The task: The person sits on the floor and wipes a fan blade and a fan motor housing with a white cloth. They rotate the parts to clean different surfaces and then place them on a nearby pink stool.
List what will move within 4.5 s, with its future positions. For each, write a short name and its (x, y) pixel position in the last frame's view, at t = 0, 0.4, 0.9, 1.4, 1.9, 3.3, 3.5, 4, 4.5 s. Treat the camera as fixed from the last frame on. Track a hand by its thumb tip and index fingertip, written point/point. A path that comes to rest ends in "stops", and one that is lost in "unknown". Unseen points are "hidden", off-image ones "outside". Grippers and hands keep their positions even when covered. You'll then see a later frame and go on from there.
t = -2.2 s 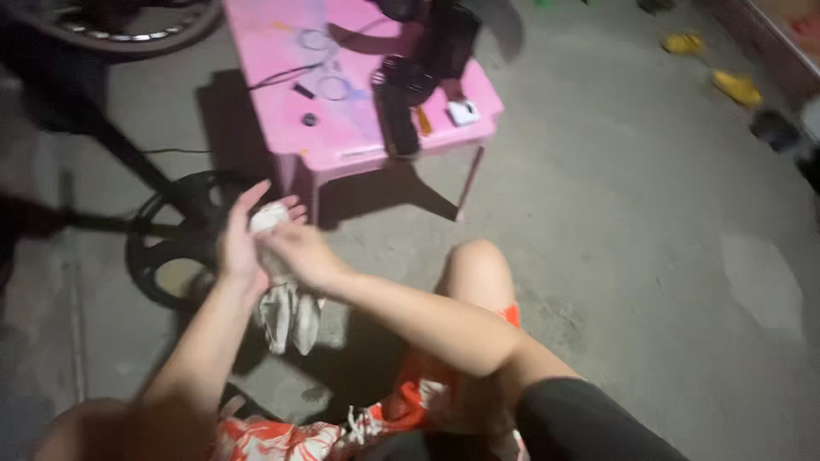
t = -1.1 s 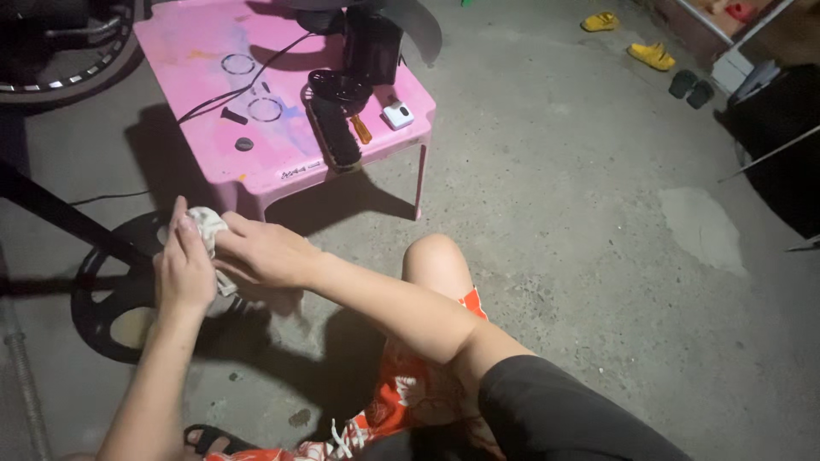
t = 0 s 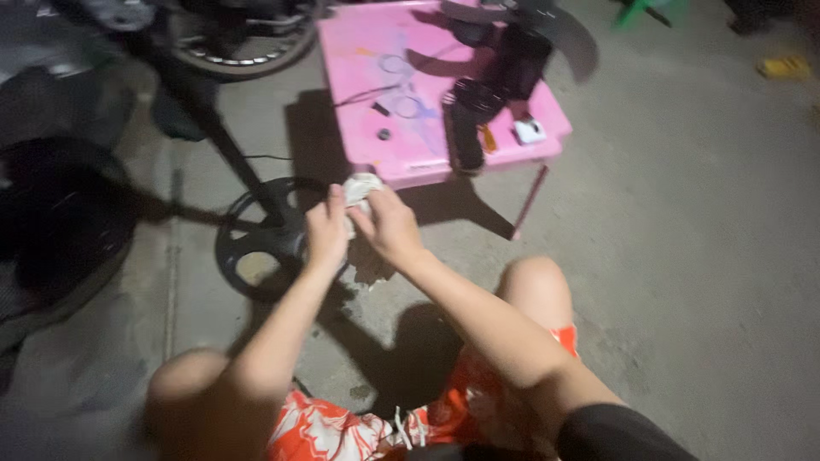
white cloth: (360, 199) (359, 181) (345, 177) (379, 186) (376, 194) (367, 207) (374, 193) (366, 195) (335, 189)
left hand: (340, 186)/(349, 207) (328, 179)/(356, 176) (318, 176)/(342, 179) (360, 184)/(371, 164) (368, 187)/(384, 190) (306, 181)/(339, 160) (352, 197)/(359, 168) (357, 188)/(358, 177) (323, 191)/(327, 174)
right hand: (353, 209)/(365, 196) (359, 197)/(358, 176) (354, 198)/(365, 185) (368, 203)/(367, 183) (366, 210)/(370, 194) (368, 200)/(364, 185) (364, 208)/(362, 188) (354, 215)/(362, 201) (337, 211)/(345, 181)

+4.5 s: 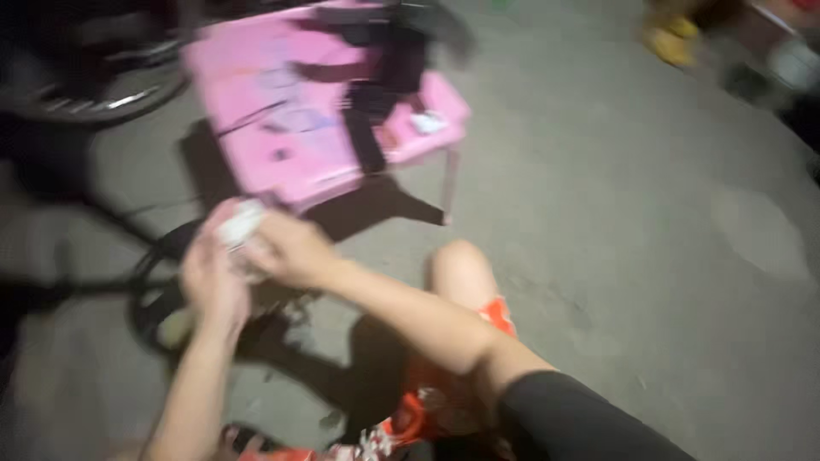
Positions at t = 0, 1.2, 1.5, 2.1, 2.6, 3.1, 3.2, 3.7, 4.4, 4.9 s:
white cloth: (240, 230) (238, 231) (262, 238) (259, 240) (269, 247) (264, 257) (258, 259) (280, 334) (360, 311) (352, 306)
black plastic ring nut: hidden hidden (220, 247) (198, 250) (178, 252) (200, 254) (211, 251) (260, 190) (302, 137) (373, 91)
left hand: (228, 234)/(230, 217) (198, 240)/(230, 226) (182, 230)/(234, 202) (240, 221)/(251, 215) (161, 241)/(196, 193) (187, 239)/(226, 197) (200, 233)/(236, 203) (239, 234)/(248, 218) (325, 147)/(304, 132) (381, 109)/(365, 83)
right hand: (247, 252)/(250, 220) (252, 244)/(249, 230) (263, 240)/(266, 236) (260, 251)/(255, 241) (272, 246)/(265, 228) (257, 259)/(248, 243) (253, 269)/(243, 253) (258, 247)/(239, 246) (321, 287)/(328, 279) (337, 287)/(338, 284)

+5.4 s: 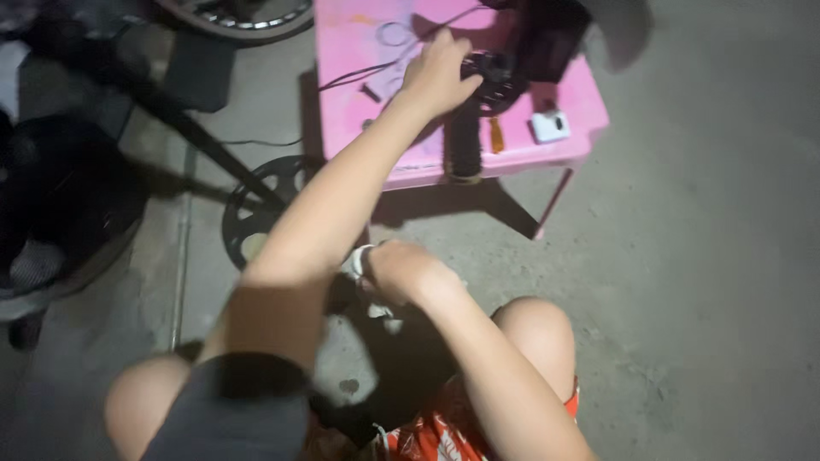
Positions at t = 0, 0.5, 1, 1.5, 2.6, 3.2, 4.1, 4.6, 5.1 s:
white cloth: (369, 282) (384, 303) (379, 311) (402, 286) (326, 236) (347, 261) (361, 235) (380, 256) (394, 247)
round black fan blade cap: hidden hidden hidden hidden (255, 221) (269, 225) (275, 235) (333, 237) (336, 245)
left hand: (474, 83)/(464, 56) (186, 196)/(183, 194) (114, 219)/(113, 216) (124, 171)/(120, 162) (237, 223)/(250, 214) (248, 221)/(255, 215) (258, 235)/(269, 229) (321, 250)/(338, 221) (319, 250)/(333, 231)
right hand: (371, 284)/(377, 282) (368, 303)/(369, 286) (373, 293)/(370, 283) (399, 282)/(400, 275) (346, 219)/(331, 197) (395, 221)/(335, 220) (376, 225)/(350, 225) (323, 260)/(326, 235) (337, 248)/(342, 236)

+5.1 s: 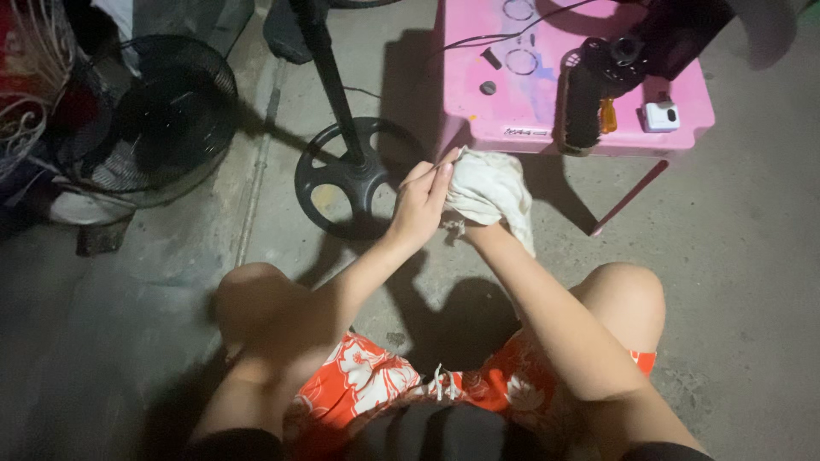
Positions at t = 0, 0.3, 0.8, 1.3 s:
white cloth: (491, 192) (458, 218) (465, 222) (470, 222)
left hand: (446, 168)/(454, 157) (451, 173)/(452, 163) (467, 199)/(459, 147) (474, 196)/(453, 153)
right hand: (436, 185)/(441, 175) (440, 198)/(436, 193) (450, 178)/(434, 180) (457, 172)/(442, 172)

